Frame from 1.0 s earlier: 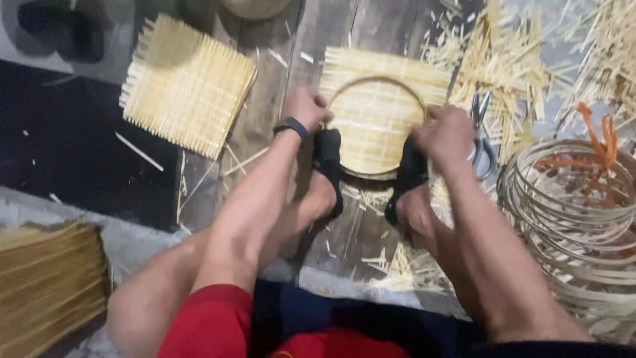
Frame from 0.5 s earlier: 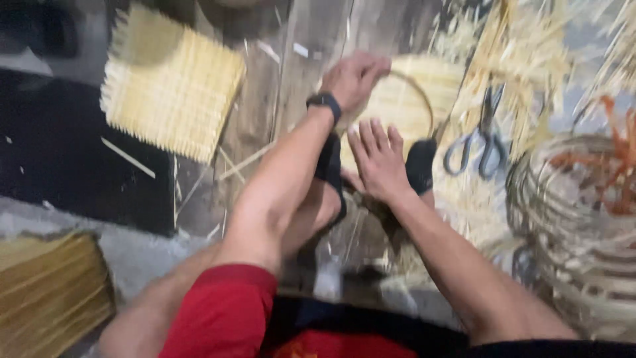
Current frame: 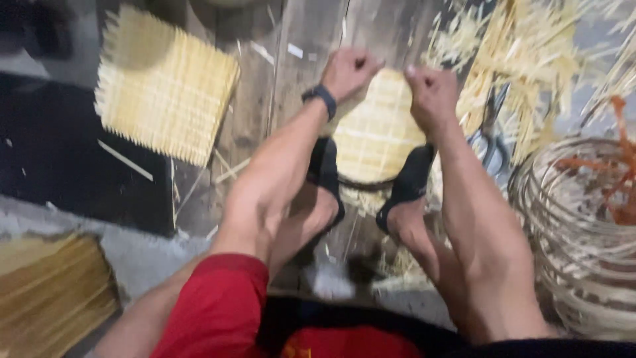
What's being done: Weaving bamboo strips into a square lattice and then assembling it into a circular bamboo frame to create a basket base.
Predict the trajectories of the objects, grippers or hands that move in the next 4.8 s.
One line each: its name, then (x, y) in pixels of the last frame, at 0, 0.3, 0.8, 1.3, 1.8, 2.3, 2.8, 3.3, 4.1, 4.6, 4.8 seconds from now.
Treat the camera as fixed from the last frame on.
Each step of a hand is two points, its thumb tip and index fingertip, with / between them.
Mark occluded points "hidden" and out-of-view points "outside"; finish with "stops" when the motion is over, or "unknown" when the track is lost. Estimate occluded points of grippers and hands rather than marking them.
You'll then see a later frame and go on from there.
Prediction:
woven bamboo mat: (378, 127) (379, 136) (382, 134) (386, 120) (389, 133) (391, 126) (395, 137) (398, 144) stops
bamboo hoop frame: (380, 126) (378, 136) (381, 132) (385, 119) (388, 133) (390, 125) (394, 136) (396, 141) (393, 139) (393, 141) (395, 144)
round wooden mold with block handle: hidden hidden (380, 130) (386, 119) (388, 133) (391, 127) (396, 135) (398, 142) (396, 140) (395, 143) (397, 147)
blue-handled scissors: (489, 135) (489, 135) (489, 135) (502, 143) (461, 179) (465, 155) (460, 133) (457, 134) (462, 136) (465, 141) (452, 131)
left hand: (379, 68)/(371, 73) (383, 85)/(371, 64) (351, 162)/(365, 155) (401, 144)/(388, 91) (388, 156)/(397, 113) (409, 150)/(361, 101) (398, 163)/(383, 105) (387, 172)/(406, 109) (400, 176)/(413, 120) (381, 180)/(423, 135) (376, 180)/(425, 143)
right hand: (408, 68)/(416, 89) (479, 71)/(463, 68) (473, 179)/(489, 176) (471, 173)/(473, 167) (436, 161)/(443, 171) (450, 161)/(476, 163) (456, 145)/(478, 138) (456, 151)/(480, 146) (464, 145)/(483, 144) (459, 152)/(483, 147) (453, 147)/(479, 132)

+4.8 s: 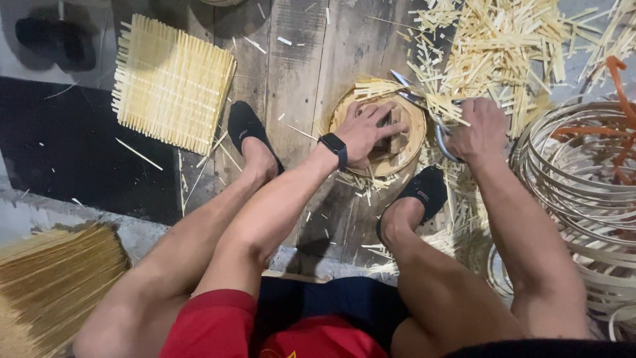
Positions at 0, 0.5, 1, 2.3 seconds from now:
blue-handled scissors: (433, 111) (438, 120) (445, 120) (468, 117)
left hand: (362, 165)/(407, 126) (386, 151)/(365, 94) (367, 157)/(394, 98) (369, 154)/(406, 115)
right hand: (443, 129)/(470, 112) (446, 134)/(467, 136) (458, 130)/(477, 129) (469, 127)/(484, 132)

